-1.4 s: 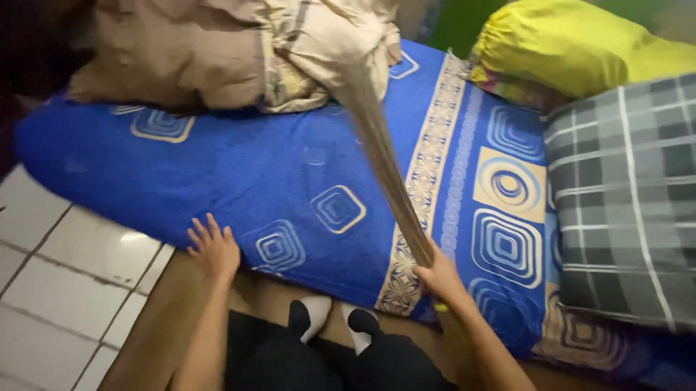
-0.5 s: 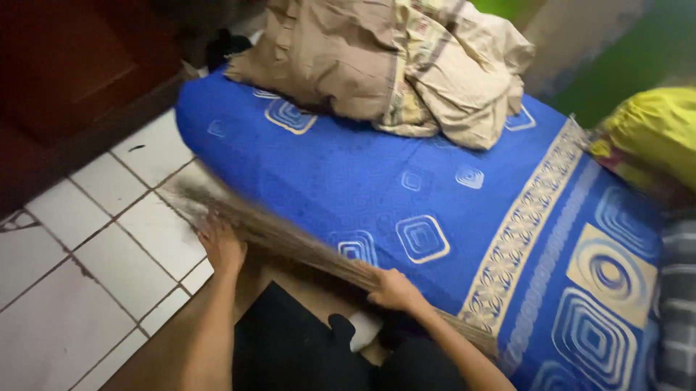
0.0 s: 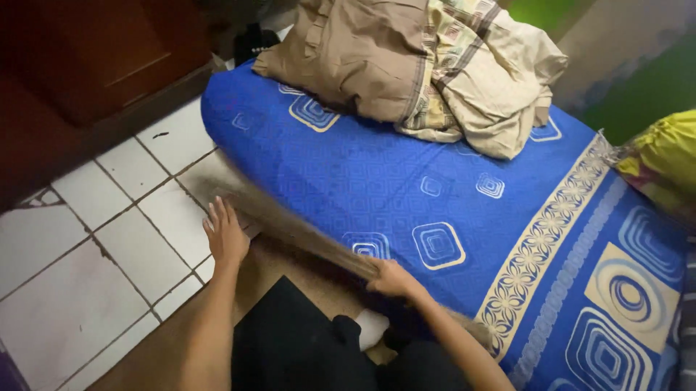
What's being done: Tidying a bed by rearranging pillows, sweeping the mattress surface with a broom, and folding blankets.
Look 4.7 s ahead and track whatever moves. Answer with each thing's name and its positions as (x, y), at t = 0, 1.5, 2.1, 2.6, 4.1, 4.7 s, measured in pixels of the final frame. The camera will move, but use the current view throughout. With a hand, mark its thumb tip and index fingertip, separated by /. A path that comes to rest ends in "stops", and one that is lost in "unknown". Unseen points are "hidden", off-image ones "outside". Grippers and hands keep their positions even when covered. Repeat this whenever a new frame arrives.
stick broom with yellow band: (326, 250) (438, 319) (426, 338) (489, 308) (574, 305) (574, 305)
brown and cream patterned blanket: (419, 71) (419, 71) (419, 71) (419, 71) (427, 54) (433, 64)
left hand: (240, 229)/(227, 205) (380, 196)/(375, 174) (376, 184)/(375, 163) (390, 180)/(389, 160) (445, 134)/(455, 93) (442, 146)/(445, 146)
right hand: (364, 290)/(360, 265) outside/(516, 363) outside/(488, 355) (514, 367)/(528, 333) (497, 236)/(517, 226) (503, 239)/(520, 230)

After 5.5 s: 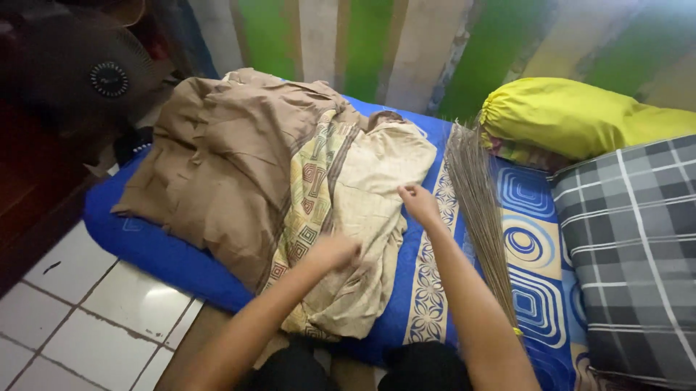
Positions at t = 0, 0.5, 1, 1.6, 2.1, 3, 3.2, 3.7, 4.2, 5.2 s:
brown and cream patterned blanket: (285, 195) (284, 188) (282, 187) (267, 195) (277, 201) (318, 207) (330, 210) (325, 217) (351, 241) (340, 216)
left hand: (360, 263)/(353, 257) (370, 220)/(357, 193) (325, 188)/(328, 185) (264, 164)/(255, 159) (330, 179)/(297, 159) (352, 186)/(321, 159) (343, 235)/(315, 198) (384, 224)/(385, 204) (382, 192)/(364, 192) (298, 140)/(287, 149)
right hand: (399, 186)/(405, 187) (396, 211)/(403, 211) (384, 192)/(396, 190) (360, 196)/(374, 187) (371, 259)/(365, 252) (534, 208)/(542, 215) (561, 217)/(569, 218) (471, 170)/(486, 167) (428, 175)/(436, 161) (351, 217)/(353, 184)

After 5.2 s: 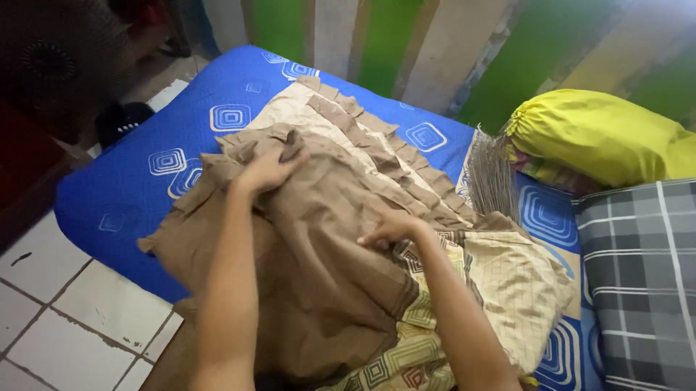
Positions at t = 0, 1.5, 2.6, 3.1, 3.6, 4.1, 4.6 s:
brown and cream patterned blanket: (353, 255) (363, 270) (366, 267) (364, 238) (372, 261) (364, 279) (364, 280)
left hand: (309, 155)/(294, 160) (399, 235)/(372, 239) (391, 134)/(403, 136) (267, 172)/(226, 186) (318, 212)/(315, 202) (383, 186)/(353, 184) (399, 208)/(386, 202)
right hand: (362, 246)/(366, 204) (394, 206)/(403, 195) (423, 154)/(428, 161) (477, 169)/(473, 187) (479, 175)/(474, 194) (379, 224)/(387, 216) (423, 208)/(419, 230)

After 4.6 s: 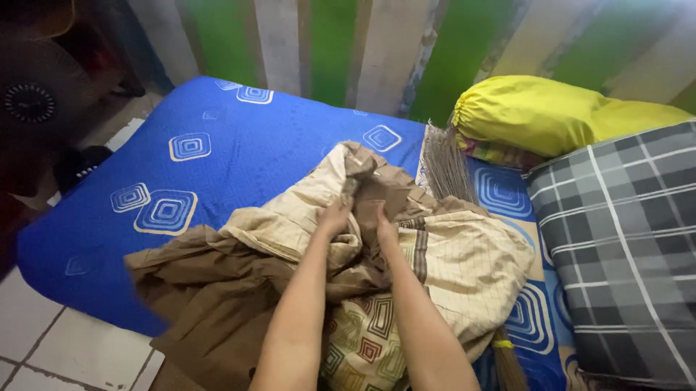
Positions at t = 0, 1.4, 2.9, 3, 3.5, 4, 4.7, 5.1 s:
brown and cream patterned blanket: (337, 277) (336, 283) (327, 282) (331, 281) (339, 284) (338, 284) (357, 262) (332, 257)
left hand: (357, 202)/(347, 200) (390, 227)/(391, 211) (383, 174)/(364, 165) (384, 179)/(357, 174) (375, 178)/(380, 163) (298, 226)/(303, 209) (180, 297)/(155, 266) (175, 287)/(167, 271)
right hand: (381, 200)/(384, 222) (404, 198)/(410, 209) (376, 205)/(384, 198) (366, 213)/(375, 196) (414, 168)/(417, 168) (420, 187)/(423, 162) (506, 171)/(513, 163) (459, 181)/(463, 173)

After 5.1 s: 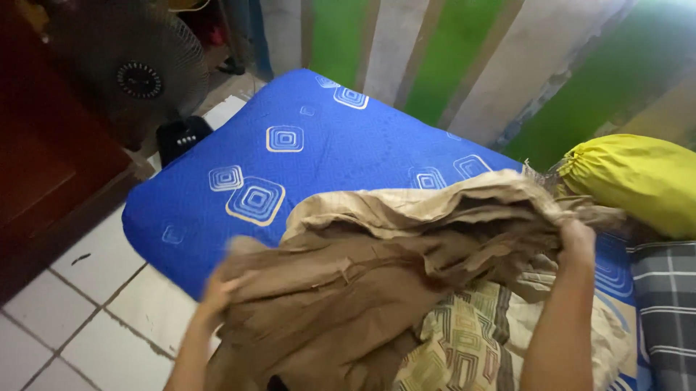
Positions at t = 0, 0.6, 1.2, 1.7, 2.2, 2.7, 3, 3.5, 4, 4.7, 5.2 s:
brown and cream patterned blanket: (402, 288) (383, 251) (335, 251) (323, 246) (342, 238) (375, 263) (381, 281) (419, 290) (450, 303) (452, 301) (455, 305)
left hand: (247, 281)/(240, 262) (201, 326)/(200, 313) (189, 283)/(166, 289) (103, 283)/(72, 272) (218, 267)/(197, 216) (172, 341)/(184, 329) (129, 352)/(154, 340) (340, 266)/(371, 228) (319, 178)/(297, 165) (368, 202)/(355, 179) (344, 236)/(340, 221)
right hand: (556, 237)/(562, 228) (507, 149)/(511, 144) (475, 132)/(476, 128) (480, 135)/(486, 134) (483, 132)/(482, 126) (525, 204)/(530, 198) (562, 221)/(575, 224) (487, 225)/(525, 214) (486, 273)/(492, 257) (474, 256)/(472, 234) (438, 235)/(438, 226)

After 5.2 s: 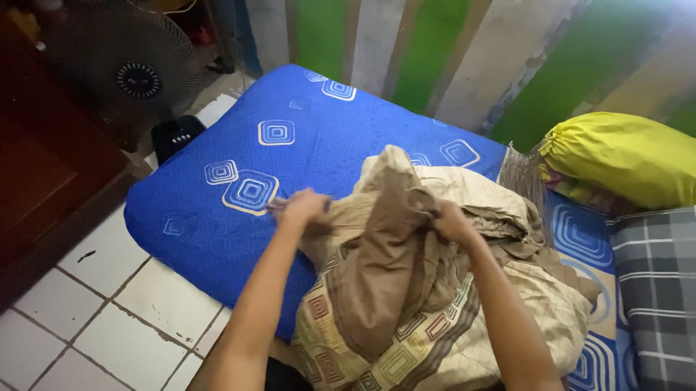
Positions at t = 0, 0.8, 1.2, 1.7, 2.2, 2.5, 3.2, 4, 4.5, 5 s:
brown and cream patterned blanket: (435, 282) (424, 282) (425, 271) (420, 270) (347, 270) (361, 265) (347, 105) (311, 157) (336, 189) (324, 189)
left hand: (329, 221)/(326, 208) (324, 197)/(324, 194) (280, 216)/(286, 204) (304, 198)/(303, 187) (95, 211)/(104, 227) (191, 219)/(180, 222) (57, 99)/(65, 105) (90, 182)/(106, 175) (130, 213)/(144, 202) (119, 208)/(137, 198)
right hand: (418, 218)/(419, 209) (375, 209)/(339, 202) (352, 206)/(343, 191) (357, 195)/(366, 156) (542, 261)/(570, 268) (476, 326)/(533, 376) (622, 53)/(597, 44) (490, 172)/(481, 159) (453, 203)/(456, 196) (430, 241)/(428, 231)

